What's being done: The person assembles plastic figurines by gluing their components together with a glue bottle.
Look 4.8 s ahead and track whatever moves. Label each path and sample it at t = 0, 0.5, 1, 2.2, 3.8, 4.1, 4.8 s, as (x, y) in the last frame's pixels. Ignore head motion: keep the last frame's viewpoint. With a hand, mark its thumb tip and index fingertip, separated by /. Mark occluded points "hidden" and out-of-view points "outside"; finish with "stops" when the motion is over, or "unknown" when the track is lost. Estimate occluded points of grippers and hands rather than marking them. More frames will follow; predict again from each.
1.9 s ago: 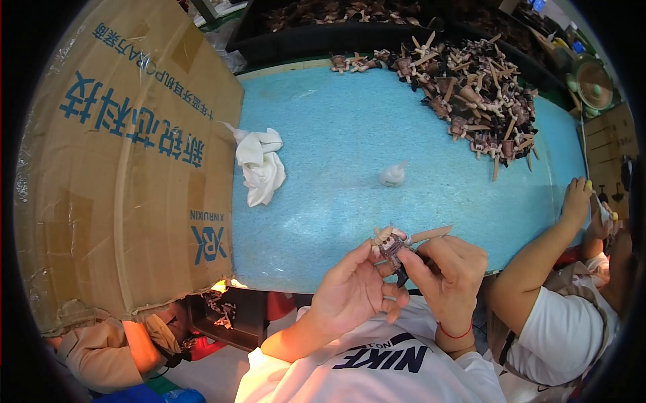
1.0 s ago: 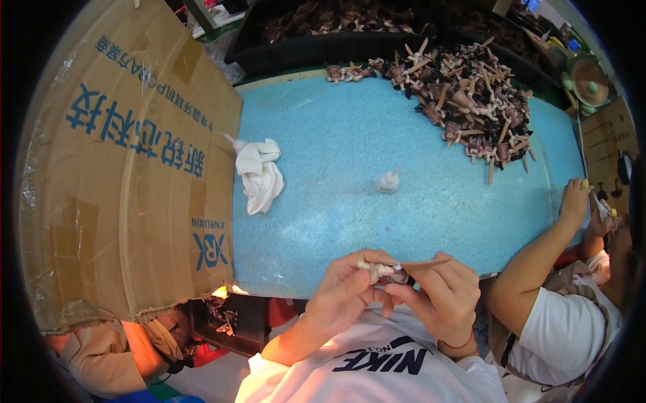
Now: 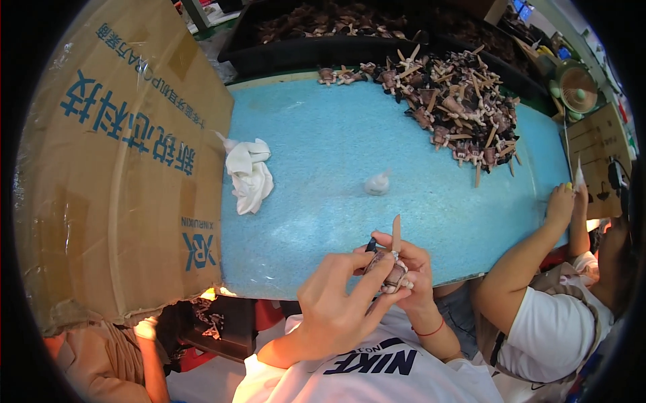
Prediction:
brown plastic figurine with sword: (388, 270) (394, 269) (386, 270) (383, 266) (388, 248) (371, 243) (344, 232)
left hand: (394, 294)/(389, 258) (385, 296)/(403, 258) (384, 293)/(395, 255) (382, 286)/(378, 241) (389, 261)/(385, 224) (344, 229)/(380, 221) (306, 216)/(345, 216)
right hand: (401, 280)/(368, 237) (403, 280)/(379, 234) (390, 274)/(376, 234) (395, 280)/(374, 234) (400, 250)/(373, 225) (390, 262)/(391, 231) (404, 262)/(403, 243)

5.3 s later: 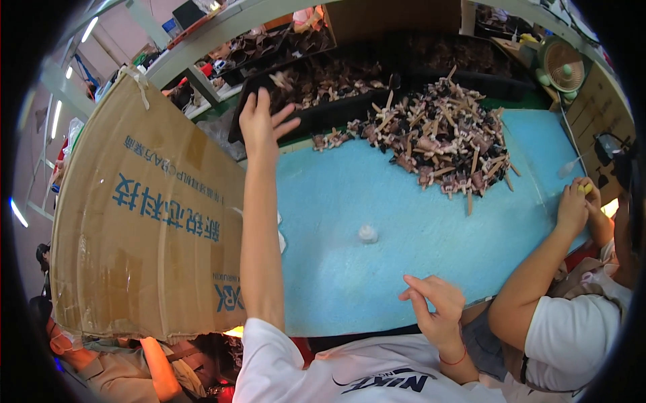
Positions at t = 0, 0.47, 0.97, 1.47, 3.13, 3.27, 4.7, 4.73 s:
left hand: (261, 90)/(259, 92) (290, 186)/(284, 168) (321, 247)/(321, 227) (315, 312)/(313, 307) (208, 243)/(209, 243) (211, 249)/(210, 249) (233, 266)/(231, 262) (232, 264)/(230, 260)
right hand: (412, 293)/(407, 280) (408, 288)/(402, 275) (400, 286)/(393, 276) (403, 280)/(395, 273) (359, 291)/(351, 284) stops

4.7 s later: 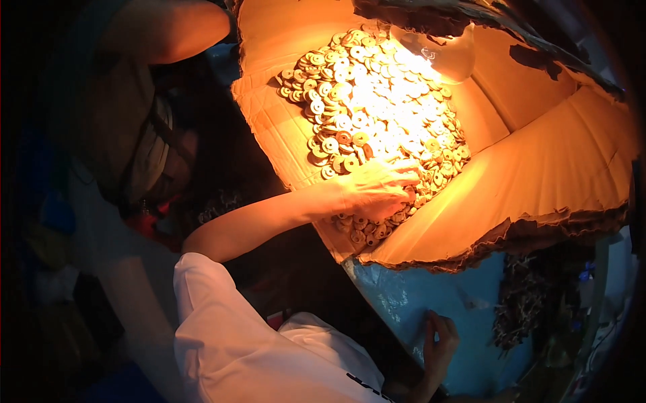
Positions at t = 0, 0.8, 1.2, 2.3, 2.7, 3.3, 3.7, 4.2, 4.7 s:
left hand: (401, 200)/(407, 198) (389, 131)/(397, 131) (379, 152)/(384, 144) (396, 153)/(396, 151) (359, 141)/(363, 137) (422, 309)/(429, 305) (438, 290)/(439, 289) (486, 261)/(485, 258) (490, 230)/(501, 221)
right hand: (431, 326)/(432, 316) (431, 325)/(432, 315) (430, 325)/(431, 316) (430, 327)/(431, 317) (428, 328)/(429, 318) (424, 338)/(429, 329) (432, 344)/(438, 336) (444, 348)/(452, 341) (448, 344)/(454, 339)

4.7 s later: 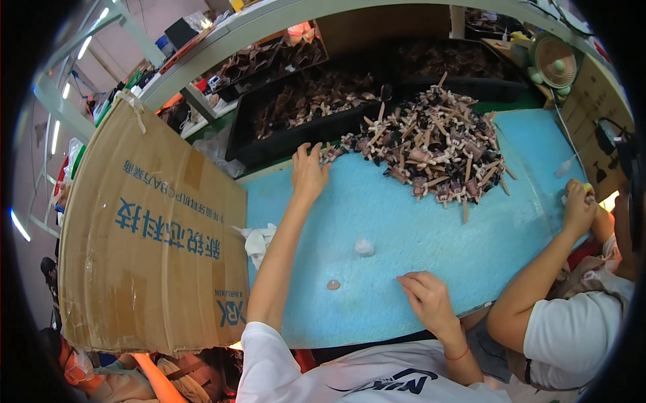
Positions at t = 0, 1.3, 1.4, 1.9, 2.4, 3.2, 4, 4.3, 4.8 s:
translucent glue bottle: (363, 247) (363, 247) (363, 247) (364, 248) (398, 261) (421, 271) (391, 290) (407, 290) (429, 286)
brown plastic figurine with sword: (334, 151) (337, 226) (337, 225) (328, 228) (323, 267) (350, 298) (373, 309) (370, 307) (349, 310)
left hand: (327, 167)/(321, 148) (324, 228)/(326, 216) (331, 234)/(335, 218) (327, 240)/(326, 226) (311, 260)/(316, 248) (337, 298)/(349, 280) (364, 308)/(385, 299) (370, 315)/(383, 302) (348, 314)/(360, 306)
right hand: (407, 289)/(403, 281) (401, 284)/(397, 271) (395, 275)/(392, 256) (367, 260)/(368, 241) (395, 271)/(395, 260) (428, 269)/(419, 269) (402, 289)/(390, 286) (415, 292)/(407, 285) (446, 285)/(434, 278)

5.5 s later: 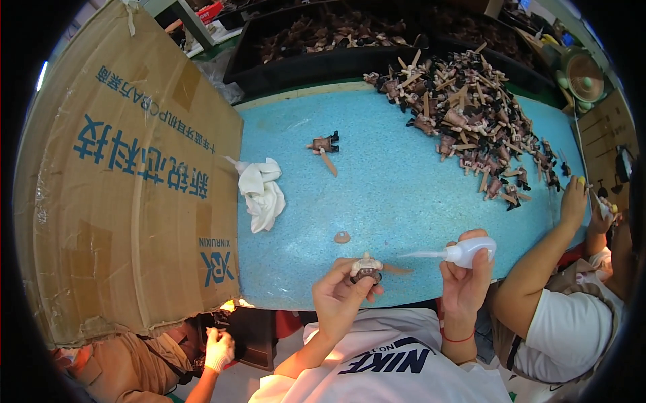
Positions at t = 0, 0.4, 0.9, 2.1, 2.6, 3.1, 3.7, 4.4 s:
translucent glue bottle: (467, 252) (467, 291) (454, 311) (448, 310) (445, 312) (452, 312) (445, 312) (443, 317)
right hand: (487, 250)/(463, 243) (467, 306)/(470, 275) (429, 329)/(455, 294) (423, 327)/(451, 295) (419, 330)/(448, 296) (426, 330)/(453, 294) (415, 331)/(444, 296) (412, 331)/(440, 301)

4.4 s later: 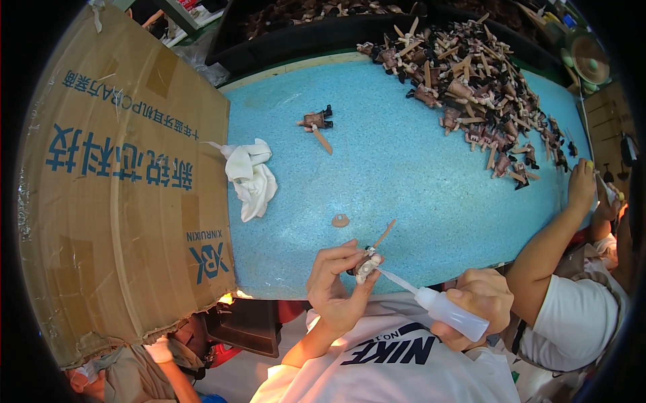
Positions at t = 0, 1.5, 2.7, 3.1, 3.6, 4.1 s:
right hand: (417, 328)/(449, 297) (424, 333)/(457, 296) (409, 338)/(440, 307) (417, 336)/(446, 301) (413, 333)/(440, 299) (412, 330)/(439, 294)

